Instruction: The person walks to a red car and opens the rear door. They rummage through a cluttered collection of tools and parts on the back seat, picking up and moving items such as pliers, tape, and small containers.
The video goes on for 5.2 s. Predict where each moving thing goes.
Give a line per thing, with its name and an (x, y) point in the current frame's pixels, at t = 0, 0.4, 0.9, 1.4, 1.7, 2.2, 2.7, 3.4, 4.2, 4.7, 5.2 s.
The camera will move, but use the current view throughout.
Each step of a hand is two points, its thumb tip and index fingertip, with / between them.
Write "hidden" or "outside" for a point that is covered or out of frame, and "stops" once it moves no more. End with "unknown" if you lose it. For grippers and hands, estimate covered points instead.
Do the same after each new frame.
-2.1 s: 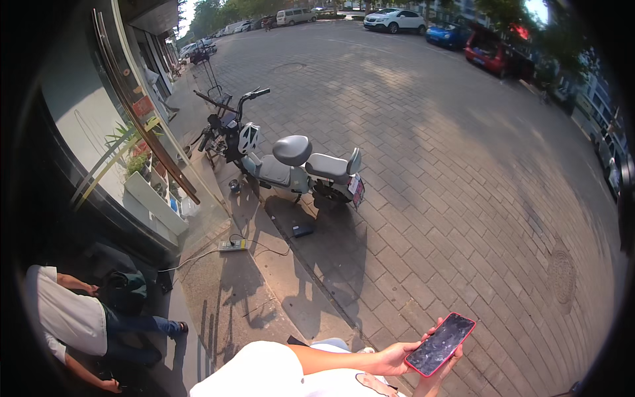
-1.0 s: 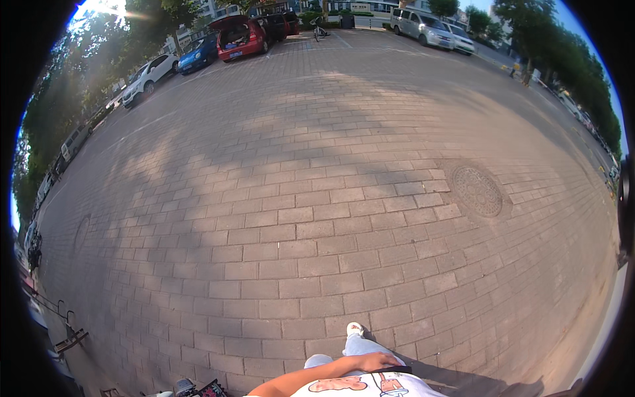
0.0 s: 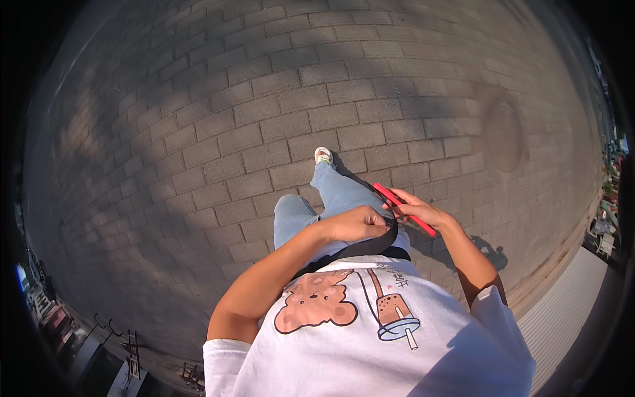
smartphone in red case: (405, 209) (387, 86) outside outside outside hidden hidden hidden hidden hidden hidden
left hand: (385, 233)/(369, 237) (353, 90)/(349, 94) outside outside outside outside unknown
right hand: (397, 210)/(385, 192) (384, 79)/(376, 95) outside outside outside unknown

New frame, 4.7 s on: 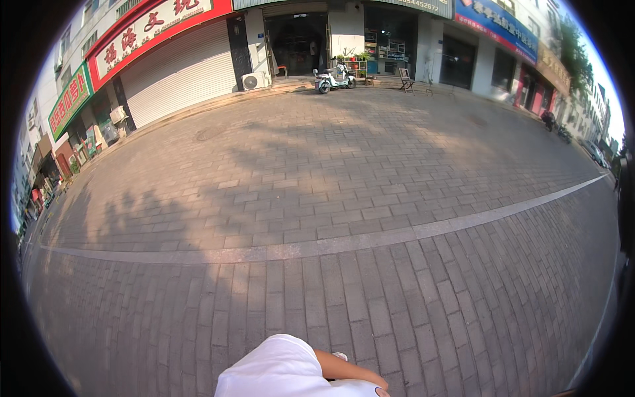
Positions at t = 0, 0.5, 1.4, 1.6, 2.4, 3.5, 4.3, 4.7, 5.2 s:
right hand: (392, 373)/(398, 374) outside outside unknown

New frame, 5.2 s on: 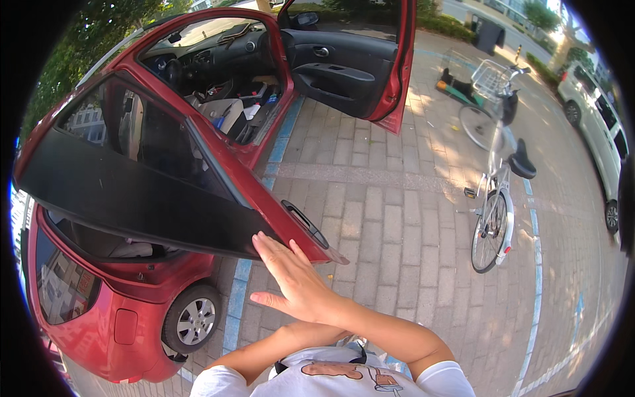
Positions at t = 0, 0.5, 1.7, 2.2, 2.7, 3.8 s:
red rear car door: (184, 179) (218, 207) stops
clear square plastic box: hidden (184, 98) (184, 98) (179, 126) (184, 109) (198, 114)
left hand: (358, 332)/(362, 322) (331, 211)/(333, 208) (212, 117)/(211, 119) (188, 134)/(176, 138) (187, 122)/(192, 121) (194, 132)/(192, 134)
right hand: (258, 294)/(259, 239) (457, 204)/(456, 201) (227, 102)/(224, 101) (216, 117)/(211, 114) (218, 116)/(213, 114) unknown

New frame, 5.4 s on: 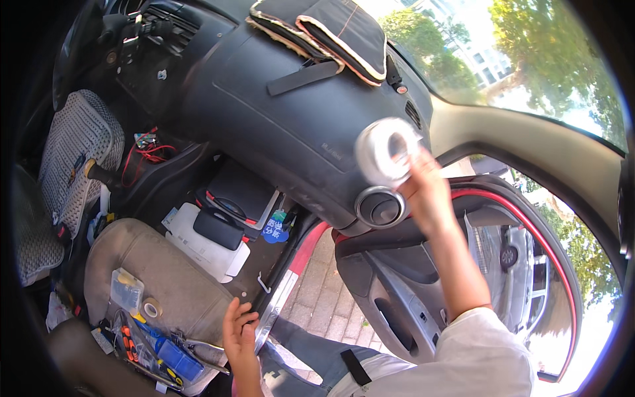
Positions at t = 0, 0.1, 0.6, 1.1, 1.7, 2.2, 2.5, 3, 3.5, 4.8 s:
white tape roll: (387, 152) (441, 106) (420, 76) (411, 95) hidden hidden hidden hidden hidden hidden
thin yellowish tape roll: (393, 151) (446, 102) (422, 74) hidden hidden hidden hidden hidden hidden hidden
silver locking pliers: (152, 368) (152, 368) (152, 368) (152, 368) (146, 366) (174, 386) (187, 366) (180, 344) (190, 325) (166, 297)
orange and black pliers: (128, 340) (128, 340) (128, 340) (128, 340) (134, 340) (175, 356) (191, 320) (194, 318) (200, 308) (199, 328)
metal file with black and yellow handle: (157, 359) (157, 359) (157, 359) (157, 359) (157, 359) (157, 359) (157, 359) (157, 359) (157, 359) (153, 337)
left hand: (248, 322)/(235, 299) (252, 306)/(240, 285) (263, 295)/(250, 279) (210, 370)/(195, 366) (163, 370)/(156, 368) (193, 391)/(178, 377) (206, 372)/(192, 361) (193, 349)/(184, 339) (217, 334)/(201, 329) (177, 364)/(175, 369)
right hand: (410, 155)/(397, 148) (460, 110)/(450, 104) (428, 80)/(424, 81) (414, 78)/(411, 68) (142, 331)/(131, 330) (199, 349)/(187, 355) (213, 311)/(200, 315) (201, 316)/(198, 311) (208, 305)/(206, 300) (200, 311)/(193, 297)

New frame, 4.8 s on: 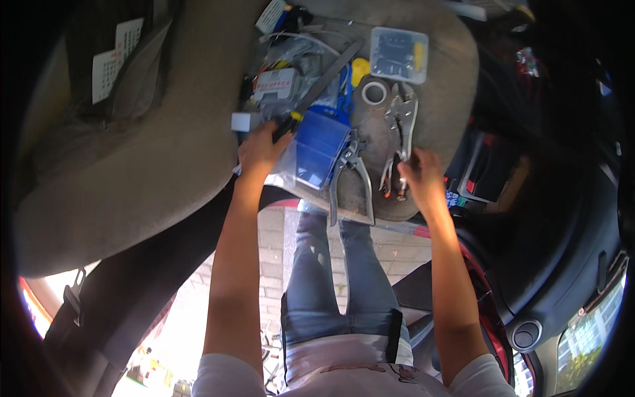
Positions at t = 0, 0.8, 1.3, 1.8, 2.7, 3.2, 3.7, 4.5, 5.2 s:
metal file with black and yellow handle: (316, 91) (464, 70) (418, 38) stops
bunch of black car keys: (296, 20) (296, 20) (296, 20) (297, 42) (256, 111) (223, 139) (240, 161) (258, 184) (261, 195)
black car key: hidden hidden hidden hidden (310, 43) (347, 106) (304, 145) (273, 189) (278, 196)
white printed card: (272, 15) (272, 15) (272, 15) (272, 15) (272, 15) (272, 15) (272, 15) (286, 20) (374, 89)
long translucent plastic case: hidden hidden (259, 52) (259, 52) (259, 52) (259, 52) (259, 52) (275, 31) (345, 110)
small clear plastic bag: (286, 159) (315, 137) (274, 109) (274, 109) (275, 168) (266, 153) hidden hidden (272, 269)
left hand: (289, 134)/(273, 130) (322, 97)/(299, 75) (293, 74)/(286, 62) (283, 89)/(276, 79) (275, 120)/(258, 95) (261, 131)/(255, 118) (300, 167)/(289, 142) (262, 200)/(253, 203) (262, 211)/(261, 209)
right hand: (403, 166)/(413, 151) (482, 113)/(487, 98) (382, 36)/(373, 23) (309, 48)/(314, 32) (309, 55)/(317, 42) (343, 110)/(340, 92) (291, 159)/(301, 106) (264, 47)/(297, 19) (290, 30)/(291, 10)

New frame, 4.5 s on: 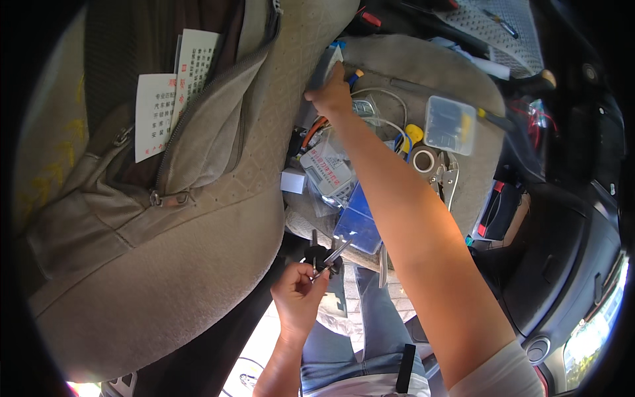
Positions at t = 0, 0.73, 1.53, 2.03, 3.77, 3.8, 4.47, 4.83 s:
bunch of black car keys: (322, 258) (329, 270) (317, 235) (345, 268) (324, 243) (324, 243) (332, 254) (376, 198)
black car key: (333, 260) (341, 268) (323, 225) (352, 255) (338, 244) (339, 244) (336, 255) (373, 194)
white printed card: (329, 66) (420, 154) stops
long translucent plastic case: (319, 77) (418, 191) stops
small clear plastic bag: hidden (348, 341) (344, 295) (380, 330) (331, 311) (330, 311) (340, 322) (385, 304)
clear packet with blue ends: hidden (325, 64) (389, 279) (383, 305) (331, 326) (330, 326) (332, 332) (357, 309)
small blue screwdriver: (352, 80) (352, 80) (352, 80) (352, 80) (342, 83) (348, 80) (363, 102) (551, 189)
pliers with thin orange handles: (314, 132) (314, 132) (314, 132) (314, 132) (314, 132) (314, 132) (420, 164) (501, 200)
left hand: (321, 272)/(312, 275) (325, 284)/(323, 282) (305, 243)/(309, 246) (340, 268)/(340, 270) (331, 270)/(321, 267) (330, 270)/(321, 267) (322, 274)/(314, 274) (353, 224)/(345, 218)
right hand: (307, 95)/(340, 66) (350, 85)/(350, 61) (394, 282)/(398, 272) (375, 326)/(381, 313) (349, 83)/(351, 73) (353, 84)/(355, 77) (347, 104)/(360, 104) (529, 159)/(522, 174)

